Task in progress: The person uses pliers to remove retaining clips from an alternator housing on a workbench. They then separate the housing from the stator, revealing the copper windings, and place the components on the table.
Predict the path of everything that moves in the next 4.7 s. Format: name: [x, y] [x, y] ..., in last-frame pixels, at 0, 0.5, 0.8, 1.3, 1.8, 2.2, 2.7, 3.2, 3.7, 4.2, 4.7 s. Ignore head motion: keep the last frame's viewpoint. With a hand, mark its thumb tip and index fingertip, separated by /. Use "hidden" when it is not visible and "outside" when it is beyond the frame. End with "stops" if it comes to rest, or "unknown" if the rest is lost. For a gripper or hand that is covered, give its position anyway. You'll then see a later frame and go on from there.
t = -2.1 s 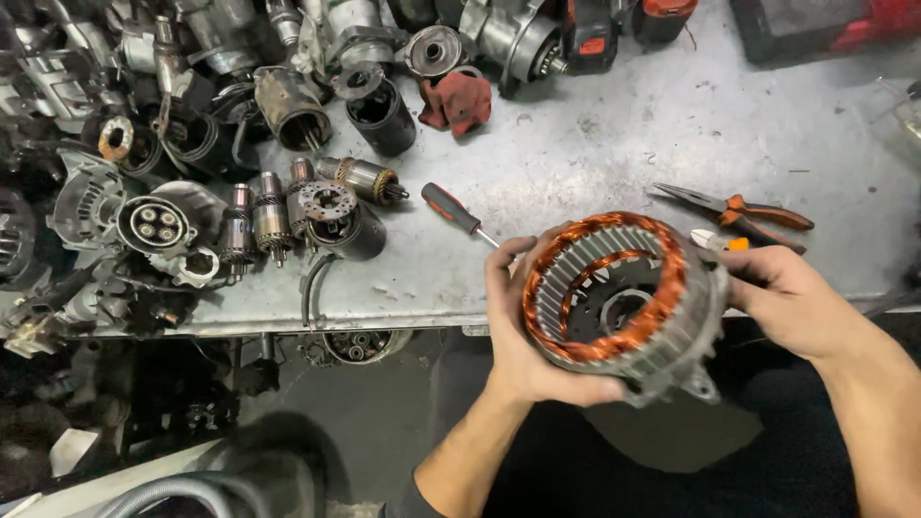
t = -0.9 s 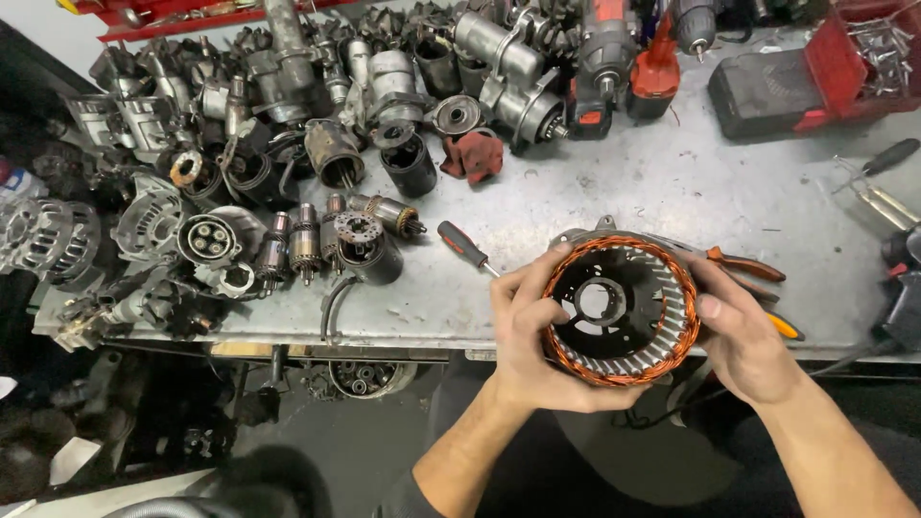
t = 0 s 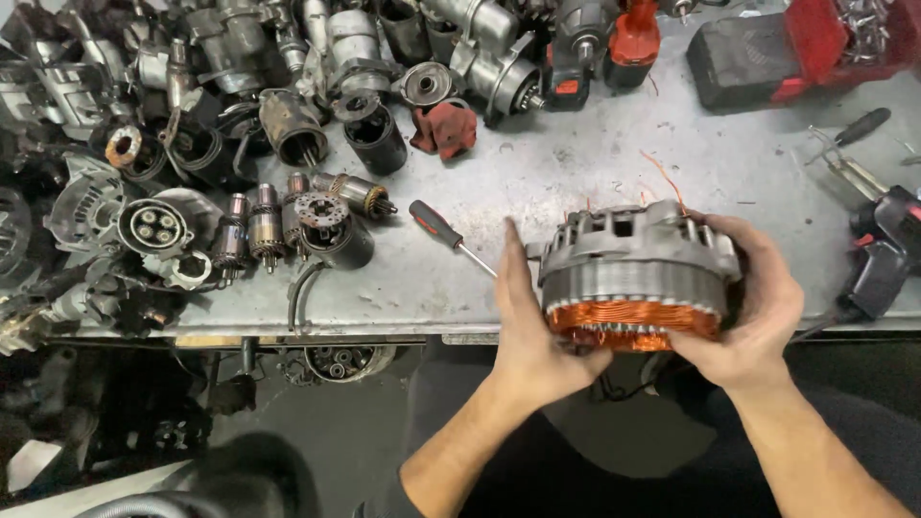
alternator housing with copper stator windings: [635, 278] [575, 258] [576, 233] [581, 220] [582, 213] [574, 215] [581, 212] [582, 217] [572, 218] stops
yellow-handled side cutting pliers: [715, 274] [715, 274] [715, 274] [703, 263] [702, 270] [701, 257] [664, 274] [679, 261] [615, 303] [596, 297] [586, 290]
left hand: [612, 331]/[511, 234] [569, 265]/[534, 219] [591, 277]/[532, 223] [587, 266]/[562, 220] [580, 252]/[571, 233] [579, 249]/[531, 204] [586, 262]/[553, 233] [584, 266]/[604, 223] [552, 272]/[556, 195] [555, 274]/[552, 202] [560, 268]/[557, 202]
right hand: [673, 316]/[706, 221] [604, 313]/[599, 253] [654, 285]/[664, 221] [693, 274]/[723, 242] [719, 300]/[721, 260] [712, 280]/[714, 264] [650, 292]/[662, 289] [682, 280]/[693, 261] [602, 313]/[604, 323] [584, 311]/[604, 306] [582, 312]/[588, 317]

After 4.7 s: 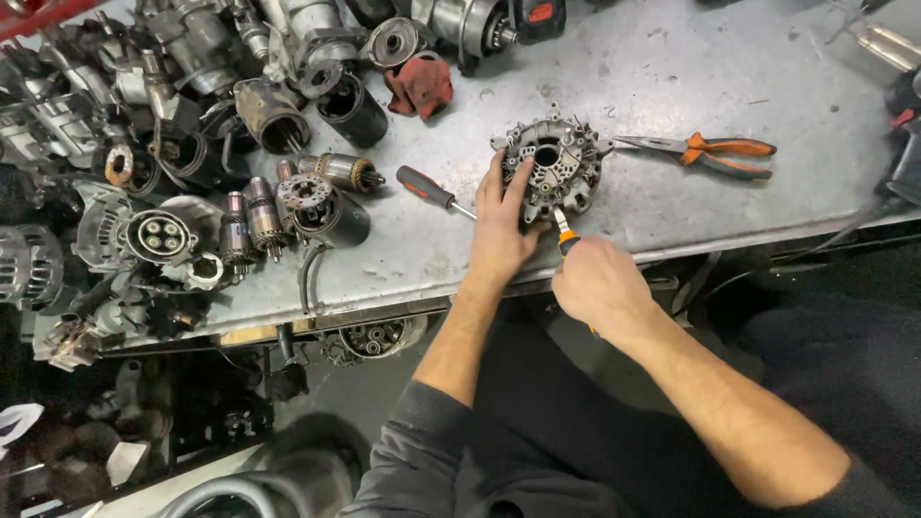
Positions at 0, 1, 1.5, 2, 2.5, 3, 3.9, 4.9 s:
yellow-handled side cutting pliers: [571, 248] [564, 250] [577, 247] [623, 220] [616, 206] [610, 211] [613, 209] [635, 207]
left hand: [547, 228]/[529, 159] [533, 227]/[560, 188] [529, 226]/[554, 187] [538, 230]/[551, 193] [536, 226]/[555, 192] [536, 226]/[555, 191] [536, 227]/[550, 185] [561, 236]/[565, 199]
right hand: [572, 271]/[582, 274] [548, 263]/[570, 265] [579, 262]/[600, 255] [649, 238]/[647, 223] [635, 230]/[633, 200] [628, 231]/[624, 204] [622, 223]/[633, 205] [655, 225]/[646, 195]

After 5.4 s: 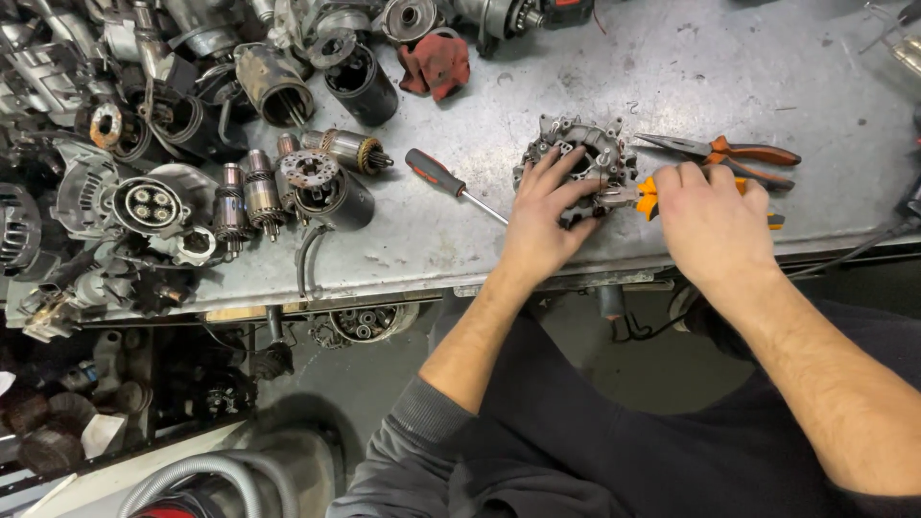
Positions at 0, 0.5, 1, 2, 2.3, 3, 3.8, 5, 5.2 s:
alternator housing with copper stator windings: [577, 168] [577, 169] [581, 173] [578, 169] [580, 170] [579, 169] [578, 168] [608, 129] [610, 130]
yellow-handled side cutting pliers: [659, 199] [659, 201] [706, 179] [679, 183] [677, 191] [696, 188] [682, 186] [705, 153] [706, 151]
left hand: [595, 225]/[601, 181] [595, 225]/[598, 173] [607, 233]/[598, 179] [599, 224]/[598, 178] [599, 223]/[599, 178] [599, 223]/[597, 178] [600, 224]/[598, 178] [631, 178]/[590, 85] [631, 175]/[586, 89]
right hand: [683, 213]/[673, 187] [679, 204]/[680, 192] [683, 195]/[719, 169] [699, 179]/[704, 171] [696, 196]/[697, 185] [704, 208]/[710, 179] [697, 195]/[697, 176] [711, 176]/[715, 144] [718, 167]/[719, 144]

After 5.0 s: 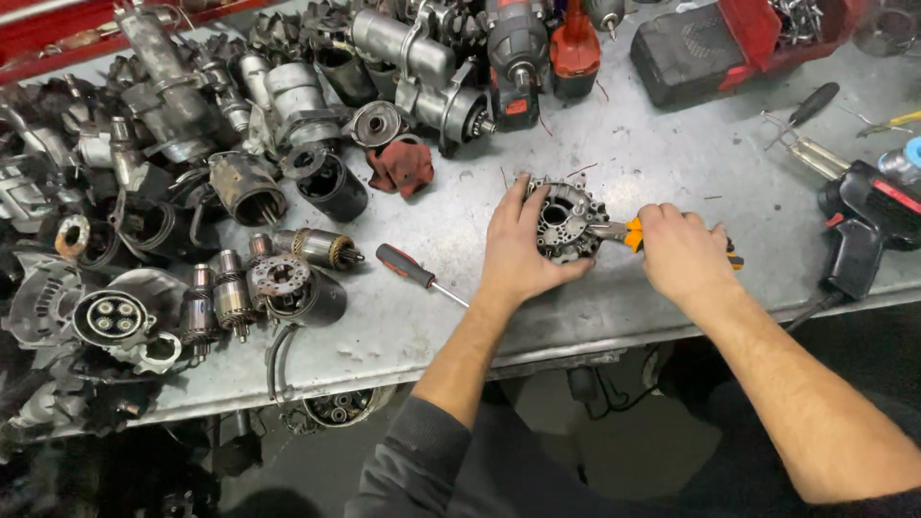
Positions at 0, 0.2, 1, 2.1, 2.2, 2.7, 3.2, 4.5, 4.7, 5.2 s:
alternator housing with copper stator windings: [561, 222] [564, 222] [559, 219] [557, 219] [558, 218] [554, 220] [543, 215] stops
yellow-handled side cutting pliers: [646, 236] [647, 234] [656, 227] [643, 232] [642, 232] [677, 219] [637, 235] [632, 223] [644, 217] [629, 225]
left hand: [586, 263]/[542, 186] [586, 260]/[539, 189] [584, 258]/[536, 190] [582, 259]/[538, 193] [582, 258]/[535, 192] [586, 251]/[528, 197] [586, 239]/[517, 196] stops
right hand: [654, 256]/[653, 228] [659, 248]/[657, 228] [665, 244]/[669, 223] [664, 231]/[662, 221] [657, 234]/[653, 228] [650, 241]/[657, 238] [648, 249]/[650, 234] [640, 238]/[642, 224] [645, 232]/[654, 213] [644, 244]/[639, 221]

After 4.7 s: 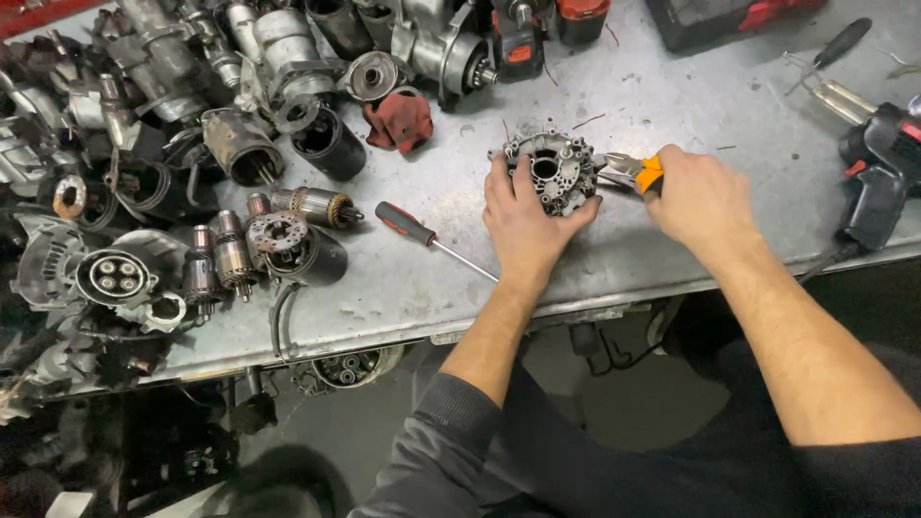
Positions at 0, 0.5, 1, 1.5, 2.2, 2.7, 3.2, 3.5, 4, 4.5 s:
yellow-handled side cutting pliers: [659, 177] [643, 186] [637, 185] [637, 189] [640, 188] [659, 181] [652, 205] [646, 211] stops
left hand: [594, 201]/[522, 157] [592, 201]/[521, 155] [591, 202]/[522, 156] [591, 203]/[520, 158] [591, 202]/[521, 158] [597, 214]/[519, 169] [583, 236]/[529, 178] [584, 230]/[528, 180] stops
right hand: [660, 194]/[670, 173] [658, 207]/[654, 182] [656, 194]/[649, 177] [653, 205]/[653, 184] [649, 197]/[647, 185] [635, 197]/[641, 196] [656, 227]/[651, 194] [665, 230]/[653, 198] [654, 221]/[646, 199] [660, 222]/[654, 200]

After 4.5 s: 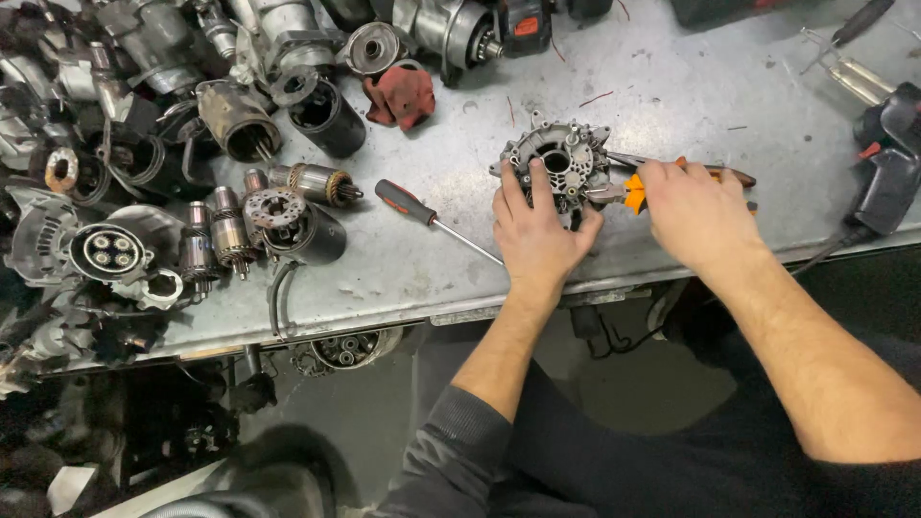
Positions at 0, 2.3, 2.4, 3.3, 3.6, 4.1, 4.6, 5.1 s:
alternator housing with copper stator windings: [554, 170] [573, 173] [563, 180] [573, 179] [580, 181] [570, 206] [565, 160] [573, 155]
yellow-handled side cutting pliers: [646, 193] [700, 216] [700, 216] [690, 195] [703, 209] [655, 275] [673, 241] [663, 188]
left hand: [587, 210]/[535, 161] [596, 223]/[543, 161] [593, 230]/[534, 164] [558, 229]/[520, 155] [592, 239]/[529, 176] [563, 259]/[523, 166] [618, 216]/[534, 146] [594, 215]/[544, 114]

